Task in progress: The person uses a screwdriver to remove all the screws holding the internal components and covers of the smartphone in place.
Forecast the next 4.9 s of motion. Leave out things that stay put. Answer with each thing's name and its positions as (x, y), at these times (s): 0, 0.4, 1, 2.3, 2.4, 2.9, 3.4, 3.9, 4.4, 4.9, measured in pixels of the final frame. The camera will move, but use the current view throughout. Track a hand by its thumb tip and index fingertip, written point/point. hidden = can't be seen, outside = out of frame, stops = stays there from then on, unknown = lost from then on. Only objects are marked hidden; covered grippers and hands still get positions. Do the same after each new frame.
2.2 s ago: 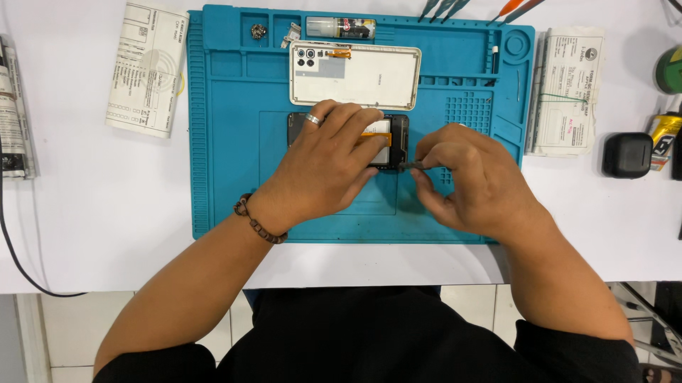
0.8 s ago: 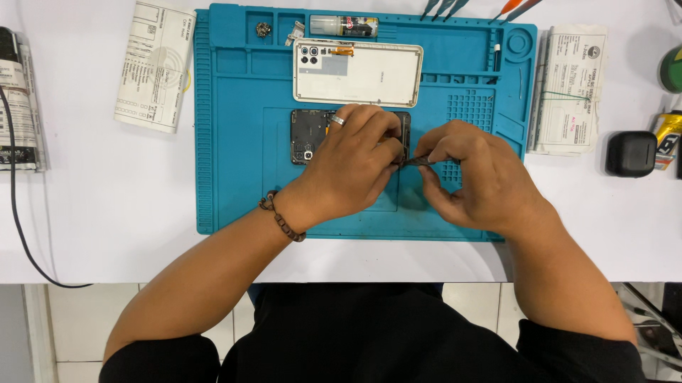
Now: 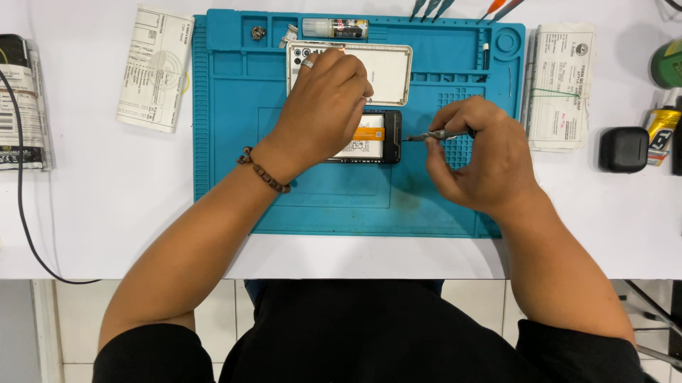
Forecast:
silver precision screwdriver: (439, 135) (434, 143) (417, 153) (419, 155) (415, 153) (427, 157) stops
left hand: (362, 95)/(366, 97) (365, 161)/(367, 128) stops
right hand: (430, 141)/(450, 130) (423, 147)/(442, 131) (402, 156)/(423, 150) (406, 153)/(426, 151) (408, 154)/(423, 153) (401, 156)/(434, 146) (395, 170)/(429, 143) (419, 159)/(425, 151) (417, 154)/(427, 149) (413, 154)/(430, 151)

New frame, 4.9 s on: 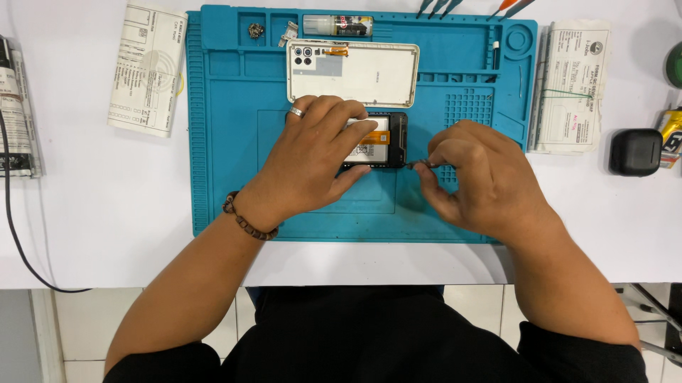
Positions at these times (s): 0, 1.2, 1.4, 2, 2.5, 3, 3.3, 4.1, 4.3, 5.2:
opened black smartphone: (347, 139) (348, 142) (348, 142) (348, 142) (345, 141) (373, 159) (378, 158) (373, 156) stops
silver precision screwdriver: (432, 164) (471, 145) (474, 137) (463, 134) (466, 131) (464, 136) (410, 135) (393, 113) (391, 114) (375, 121)
left hand: (367, 170)/(371, 128) (398, 144)/(387, 149) (369, 97)/(356, 94) (347, 115)/(341, 99) (312, 168)/(297, 110) (343, 190)/(330, 141) (345, 188)/(343, 133) stops
right hand: (421, 161)/(440, 160) (451, 148)/(500, 139) (460, 135)/(502, 134) (447, 132)/(479, 134) (456, 129)/(492, 115) (452, 135)/(493, 126) (401, 138)/(428, 121) (382, 117)/(403, 95) (381, 117)/(402, 95) (359, 126)/(377, 106)

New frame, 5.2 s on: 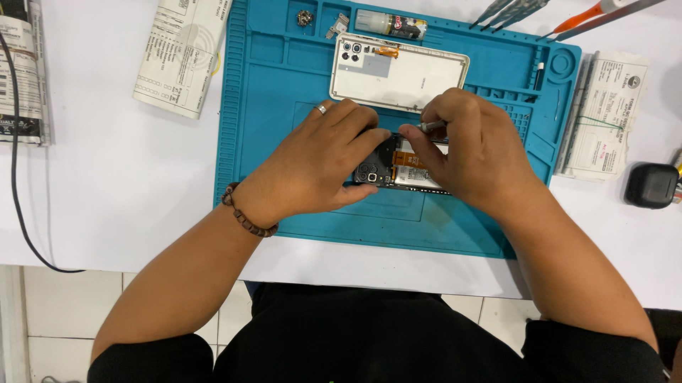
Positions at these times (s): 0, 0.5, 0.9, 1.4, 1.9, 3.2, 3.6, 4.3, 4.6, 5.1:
silver precision screwdriver: (425, 128) (430, 137) (426, 132) (427, 130) (423, 131) (429, 127) (428, 127) (433, 127) (468, 109) (470, 106)
left hand: (375, 193)/(386, 134) (377, 193)/(386, 135) (377, 192)/(388, 135) (377, 191)/(387, 135) (378, 193)/(387, 136) (377, 193)/(387, 137) (378, 193)/(387, 137) (399, 150)/(393, 137) (399, 123)/(388, 130) (412, 100)/(414, 92)
right hand: (405, 130)/(433, 113) (420, 141)/(429, 127) (411, 133)/(434, 125) (406, 133)/(441, 122) (418, 145)/(434, 122) (400, 144)/(440, 116) (409, 145)/(438, 117) (423, 139)/(449, 116) (450, 114)/(498, 100) (457, 111)/(495, 96)

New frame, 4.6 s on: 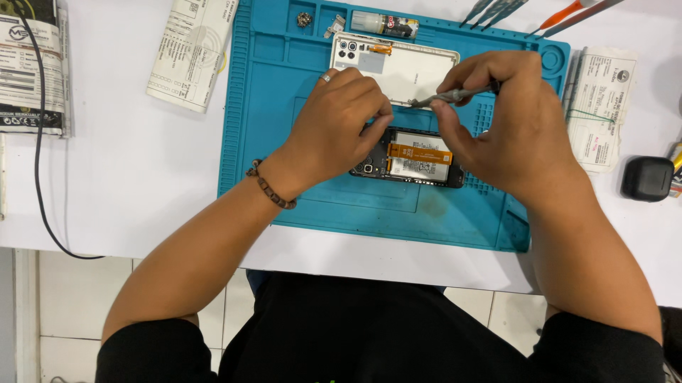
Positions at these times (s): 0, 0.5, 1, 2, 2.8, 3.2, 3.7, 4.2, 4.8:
silver precision screwdriver: (452, 96) (454, 93) (419, 111) (403, 129) (405, 129) (402, 130) (410, 127) (421, 123) (433, 132)
left hand: (391, 114)/(380, 121) (405, 95)/(407, 87) (374, 191)/(384, 114) (368, 188)/(383, 132) (370, 189)/(385, 123) (370, 188)/(380, 124) (370, 187)/(381, 124) (369, 188)/(368, 125) (363, 185)/(369, 124)
right hand: (437, 102)/(478, 85) (444, 100)/(476, 83) (407, 123)/(429, 98) (402, 137)/(416, 120) (381, 149)/(413, 125) (398, 140)/(410, 130) (397, 130)/(417, 121) (401, 131)/(437, 111) (413, 134)/(452, 126)

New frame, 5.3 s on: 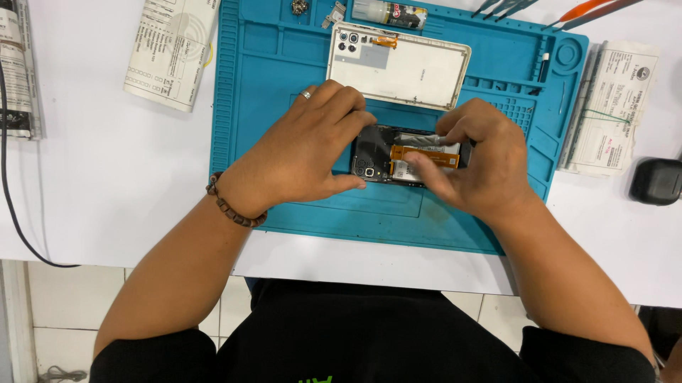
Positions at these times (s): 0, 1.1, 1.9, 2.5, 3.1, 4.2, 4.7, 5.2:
silver precision screwdriver: (434, 139) (435, 142) (430, 141) (442, 143) (482, 130) (453, 151) (433, 165) (432, 168)
left hand: (364, 190)/(371, 126) (365, 190)/(371, 127) (367, 189)/(371, 128) (379, 168)/(383, 127) (391, 126)/(378, 127) (345, 139)/(359, 145) (369, 195)/(383, 134) (365, 188)/(384, 130)
right hand: (411, 158)/(455, 132) (420, 158)/(460, 138) (443, 146)/(456, 141) (459, 147)/(470, 140) (502, 124)/(516, 136) (436, 146)/(471, 131) (419, 165)/(448, 152) (417, 171)/(445, 157)

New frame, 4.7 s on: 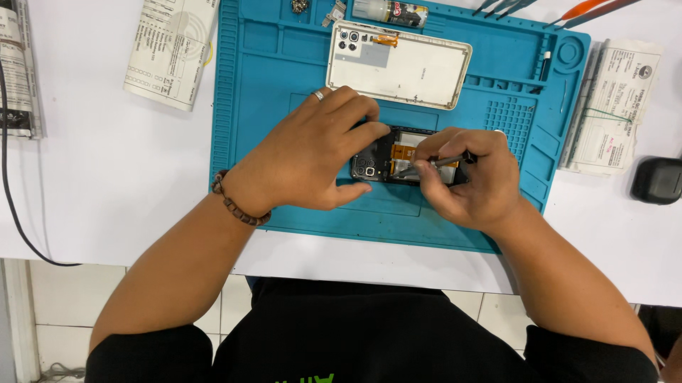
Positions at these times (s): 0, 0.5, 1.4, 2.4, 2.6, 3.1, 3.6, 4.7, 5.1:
silver precision screwdriver: (434, 164) (433, 167) (412, 183) (418, 188) (425, 186) (423, 187) (420, 187) (432, 184) (428, 183)
right hand: (420, 164)/(449, 151) (418, 170)/(446, 156) (404, 190)/(421, 187) (404, 194)/(432, 192) (400, 192)/(439, 185) (407, 205)/(433, 186) (410, 191)/(433, 190) (404, 187)/(445, 174) (416, 199)/(442, 179)

